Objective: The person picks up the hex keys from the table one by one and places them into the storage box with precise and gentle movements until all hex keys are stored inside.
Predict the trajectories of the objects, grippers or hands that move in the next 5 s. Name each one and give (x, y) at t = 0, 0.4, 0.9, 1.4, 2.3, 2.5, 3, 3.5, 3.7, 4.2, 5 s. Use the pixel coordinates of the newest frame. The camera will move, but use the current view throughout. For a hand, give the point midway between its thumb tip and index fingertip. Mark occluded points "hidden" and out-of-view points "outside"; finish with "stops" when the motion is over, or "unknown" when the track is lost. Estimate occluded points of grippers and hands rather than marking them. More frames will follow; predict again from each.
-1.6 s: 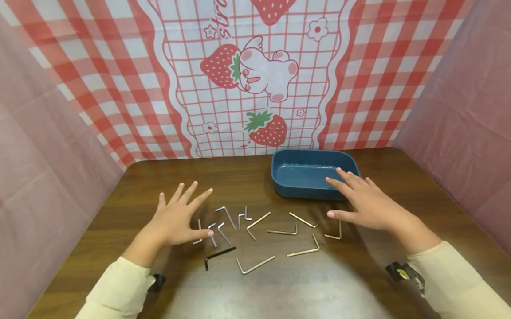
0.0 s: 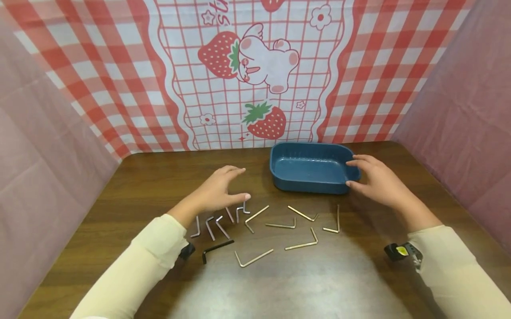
blue plastic storage box: (314, 167) (314, 167) (314, 167) (315, 168) (315, 167) (315, 166) (310, 164) (300, 162) (295, 161) (280, 166) (264, 166)
left hand: (252, 182) (260, 172) (272, 164) (278, 159) (280, 165) (279, 165) (273, 162) (263, 160) (258, 160) (242, 164) (227, 167)
right hand: (351, 175) (358, 166) (360, 162) (357, 161) (356, 165) (356, 165) (352, 162) (343, 158) (339, 158) (326, 160) (310, 162)

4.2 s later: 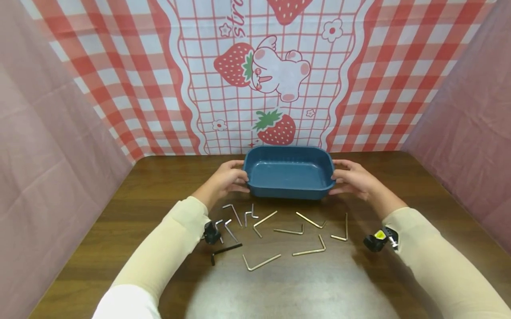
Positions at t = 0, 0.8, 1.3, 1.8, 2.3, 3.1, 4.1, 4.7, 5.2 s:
blue plastic storage box: (289, 172) (274, 172) stops
left hand: (252, 169) (237, 172) (240, 174) (241, 175) (241, 174) (237, 176) (228, 190) (225, 201) (233, 210)
right hand: (335, 168) (319, 169) (316, 170) (316, 172) (317, 170) (326, 172) (333, 202) (335, 210) (343, 217)

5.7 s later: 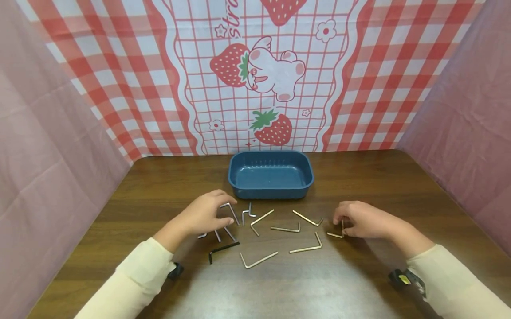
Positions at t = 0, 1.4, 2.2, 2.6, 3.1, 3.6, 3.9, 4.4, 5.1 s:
gold hex key: (343, 228) (337, 230) (334, 226) (336, 217) (337, 208) (335, 193) (328, 183) (307, 168) (286, 159)
left hand: (240, 210) (238, 173) stops
right hand: (343, 228) (344, 230) (344, 226) (342, 217) (342, 209) (337, 193) (328, 184) (308, 168) (287, 158)

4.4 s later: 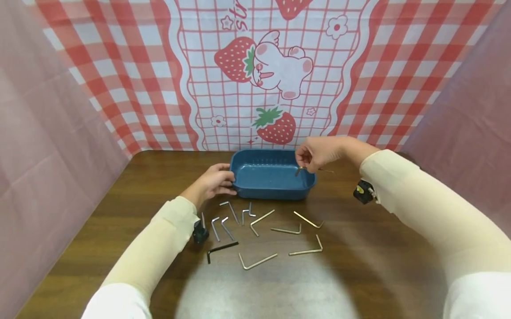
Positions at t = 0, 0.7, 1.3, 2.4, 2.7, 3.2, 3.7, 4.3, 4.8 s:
gold hex key: (311, 169) (290, 159) (289, 165) (287, 185) stops
right hand: (312, 169) (290, 158) (288, 162) (295, 167) (291, 167) (288, 174) (292, 170) (300, 185) (305, 203)

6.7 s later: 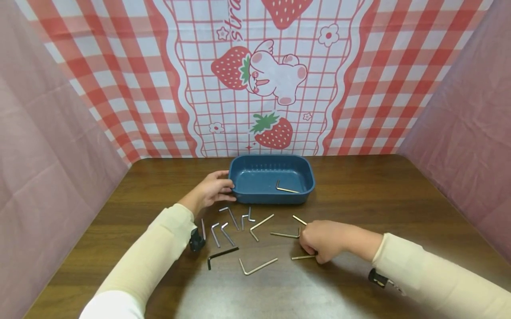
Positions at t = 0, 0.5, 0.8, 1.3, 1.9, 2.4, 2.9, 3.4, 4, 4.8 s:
gold hex key: (309, 256) (306, 252) (304, 250) (303, 236) (302, 214) (299, 189) (287, 176) (280, 174) stops
right hand: (324, 252) (320, 248) (317, 245) (314, 232) (312, 212) (309, 189) (297, 175) (289, 171) stops

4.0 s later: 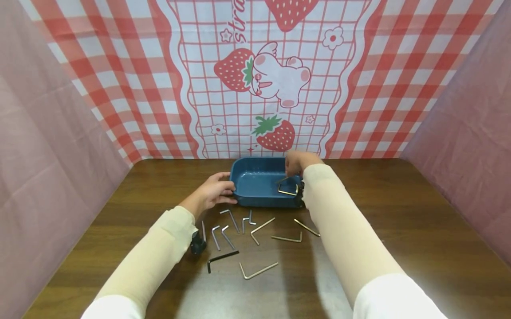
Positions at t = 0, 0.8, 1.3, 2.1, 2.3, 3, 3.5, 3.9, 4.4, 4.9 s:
right hand: (295, 174) (294, 174) (290, 174) (291, 180) (292, 183) (294, 195) (297, 210) (294, 222) (283, 232) (274, 249)

